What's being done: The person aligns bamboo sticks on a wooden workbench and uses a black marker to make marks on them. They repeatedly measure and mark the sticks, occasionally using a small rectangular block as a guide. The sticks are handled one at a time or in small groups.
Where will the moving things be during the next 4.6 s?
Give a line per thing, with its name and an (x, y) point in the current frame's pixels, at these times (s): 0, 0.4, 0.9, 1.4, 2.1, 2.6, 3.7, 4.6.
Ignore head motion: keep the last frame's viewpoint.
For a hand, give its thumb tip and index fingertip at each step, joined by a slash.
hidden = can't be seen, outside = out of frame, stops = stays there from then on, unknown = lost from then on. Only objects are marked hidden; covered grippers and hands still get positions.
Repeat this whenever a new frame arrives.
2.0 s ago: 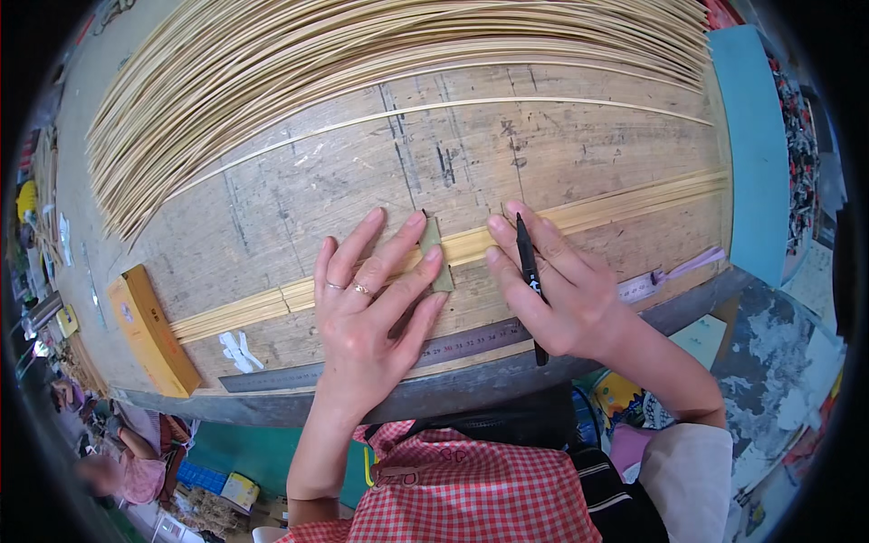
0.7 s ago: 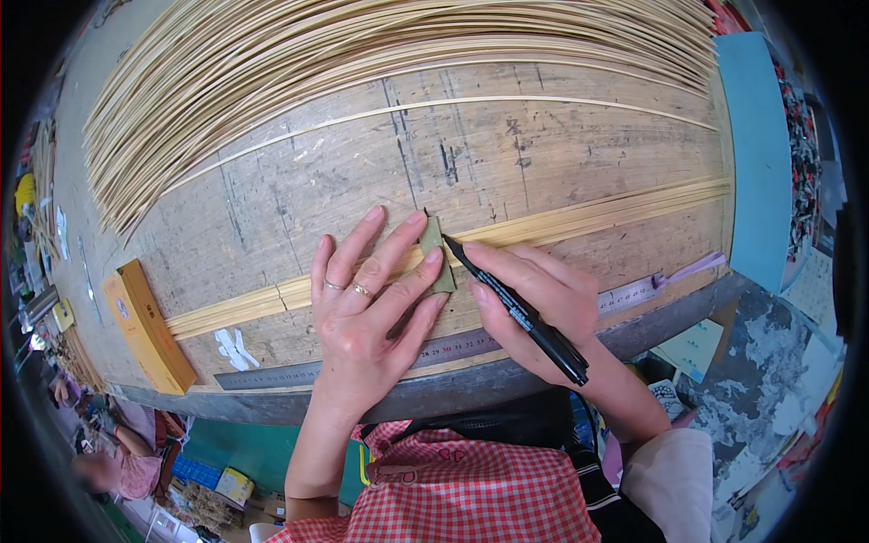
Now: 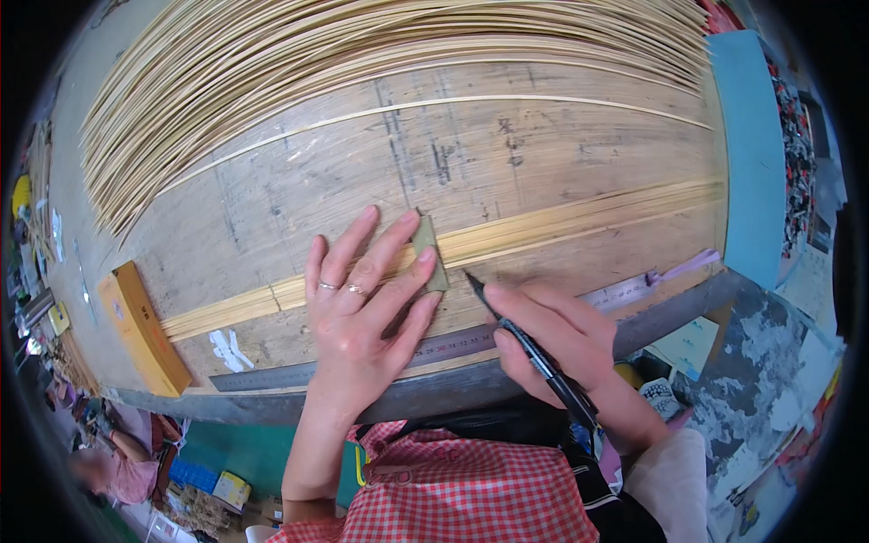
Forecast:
black marker pen: (536, 356) (642, 239) (628, 246) (620, 241) (661, 236) (659, 247) (659, 289) (570, 243)
small green rectangular guide block: (429, 252) (421, 254) (471, 251) (582, 210) (582, 209) (582, 209) (585, 210) (372, 372)
small bundle of bamboo sticks: (459, 246) (451, 246) (485, 233) (523, 213) (524, 206) (523, 206) (526, 205) (368, 268)
left hand: (423, 299)/(429, 261) (412, 299)/(419, 263) (458, 292)/(471, 254) (563, 252)/(582, 214) (565, 250)/(577, 218) (564, 250)/(576, 218) (567, 249)/(577, 219) (370, 395)/(371, 369)
right hand: (494, 331)/(492, 288) (618, 238)/(615, 210) (616, 245)/(611, 213) (611, 240)/(605, 206) (635, 230)/(633, 185) (625, 222)/(625, 200) (628, 265)/(637, 237) (533, 255)/(519, 216)

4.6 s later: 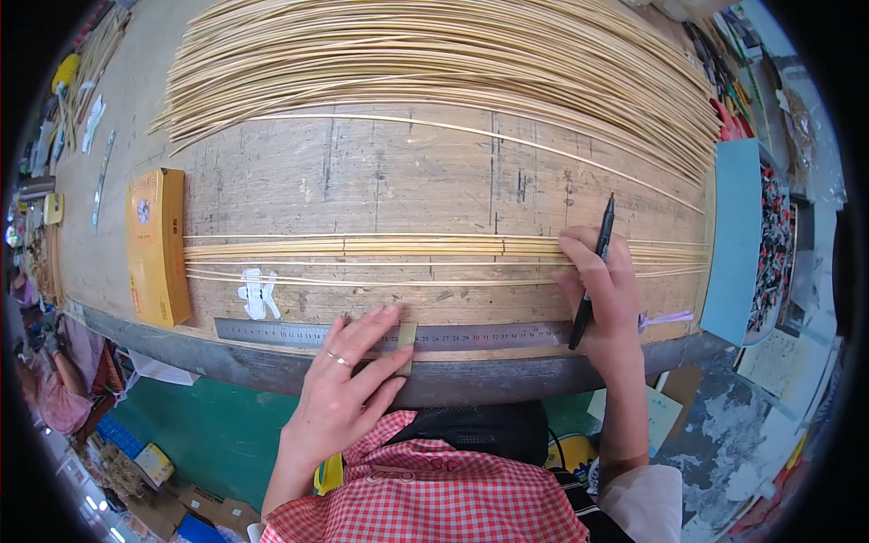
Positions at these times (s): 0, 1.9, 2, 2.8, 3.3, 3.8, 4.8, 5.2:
black marker pen: (593, 271) hidden hidden (616, 231) (593, 236) (584, 246) (563, 280) (582, 278)
small bundle of bamboo sticks: (441, 250) (340, 258) (340, 258) (352, 250) (396, 256) (354, 250) (369, 283) (357, 296)
left hand: (387, 376)/(402, 348) (295, 334)/(276, 292) (259, 314)/(244, 272) (273, 301)/(236, 246) unknown

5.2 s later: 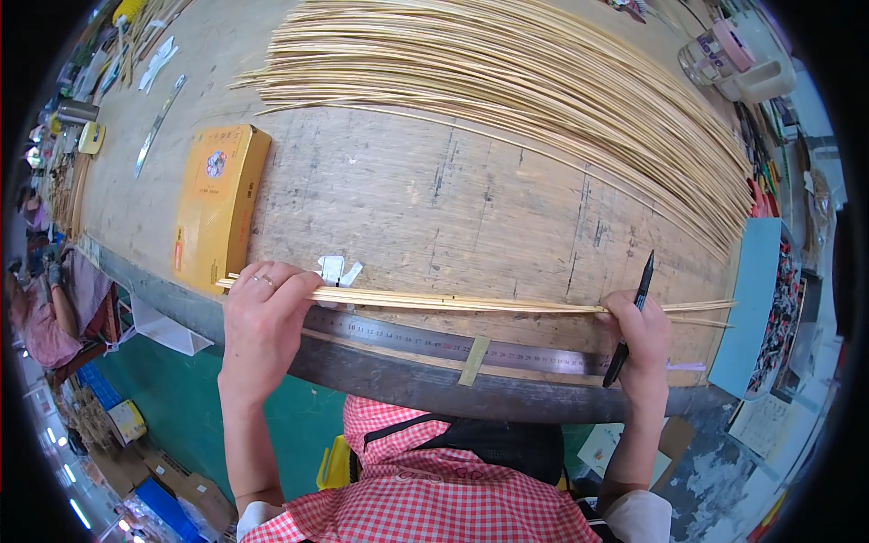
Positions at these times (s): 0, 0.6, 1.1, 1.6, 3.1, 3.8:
black marker pen: (630, 319) (626, 319) (635, 302) (673, 296) (623, 118) (682, 285)
small bundle of bamboo sticks: (455, 301) (456, 296) (456, 298) (405, 335) (183, 145) (169, 181)
single bamboo stick: hidden hidden (455, 270) (474, 212) (448, 92) (323, 245)
left hand: (303, 295)/(312, 283) (310, 286)/(322, 271) (301, 272)/(308, 253) (236, 291)/(225, 297) (163, 264)/(150, 247) (214, 280)/(207, 249)
right hand: (602, 324)/(607, 307) (599, 320)/(601, 298) (610, 301)/(611, 278) (658, 278)/(655, 253) (600, 117)/(590, 83) (615, 246)/(618, 213)

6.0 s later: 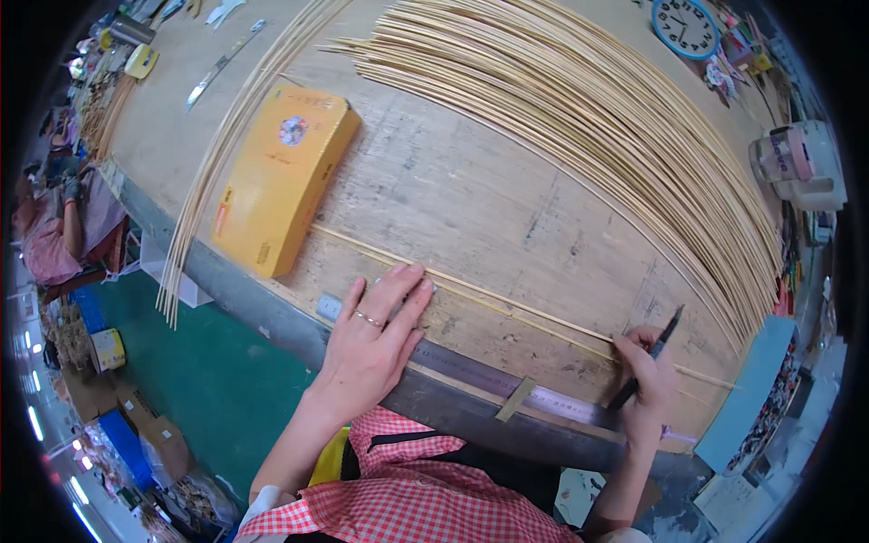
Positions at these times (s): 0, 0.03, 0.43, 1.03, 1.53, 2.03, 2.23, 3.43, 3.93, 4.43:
black marker pen: (648, 358) (645, 357) (651, 348) (693, 330) (651, 359) (673, 238) (669, 238) (680, 361) (646, 356) (673, 266)
single bamboo stick: hidden hidden hidden (568, 218) (536, 311) hidden hidden hidden hidden hidden
single bamboo stick: hidden hidden hidden hidden hidden hidden (593, 188) (541, 286) (516, 304) hidden
left hand: (415, 337)/(431, 286) (414, 337)/(430, 286) (400, 334)/(425, 288) (409, 336)/(430, 286) (416, 332)/(437, 279) (398, 328)/(425, 279) unknown
right hand: (624, 368)/(622, 342) (621, 367)/(619, 342) (615, 352)/(625, 330) (668, 317)/(669, 298) (625, 370)/(623, 343) (657, 246)/(660, 230) (662, 247)/(661, 231) (665, 370)/(657, 344) (624, 360)/(623, 344) (657, 266)/(657, 257)

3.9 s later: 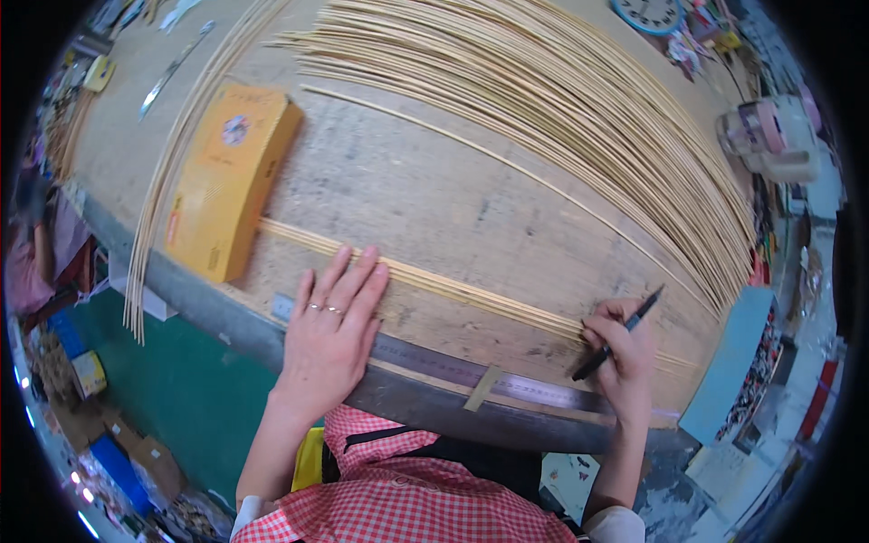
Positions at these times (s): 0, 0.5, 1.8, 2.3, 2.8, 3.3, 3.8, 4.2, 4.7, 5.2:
black marker pen: (618, 334) (640, 241) (535, 367) (532, 368) (528, 369) (526, 371) (523, 372) (517, 372) (613, 208) (649, 252)
single bamboo stick: hidden hidden hidden hidden hidden hidden hidden hidden (558, 163) (548, 178)
left hand: (366, 324)/(384, 268) (364, 324)/(386, 265) (374, 328)/(391, 264) (366, 329)/(384, 265) (245, 258)/(174, 212) unknown
right hand: (595, 340)/(592, 323) (622, 242)/(622, 233) (510, 386)/(500, 341) unknown

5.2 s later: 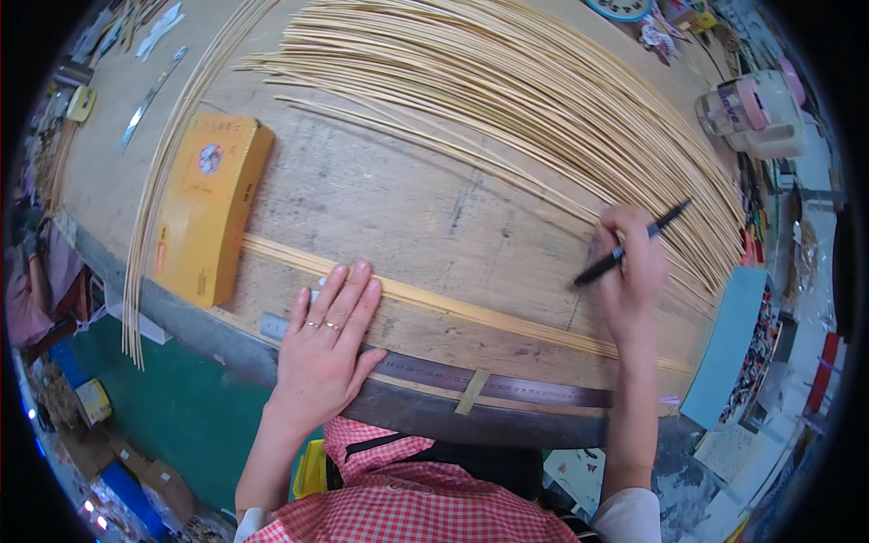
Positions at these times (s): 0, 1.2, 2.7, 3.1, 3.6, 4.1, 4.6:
black marker pen: (630, 244) (572, 313) (640, 251) (611, 317) (622, 256) (636, 274) (608, 313)
single bamboo stick: (523, 179) (479, 299) hidden hidden hidden hidden hidden
single bamboo stick: hidden (534, 180) (475, 182) (488, 289) (475, 294) hidden hidden
single bamboo stick: hidden hidden hidden hidden hidden (479, 240) (505, 295)
right hand: (604, 235)/(605, 223) (552, 336)/(543, 314) (609, 247)/(611, 239) (596, 331)/(586, 313) (597, 264)/(598, 246) (608, 276)/(614, 273) (595, 331)/(583, 315)

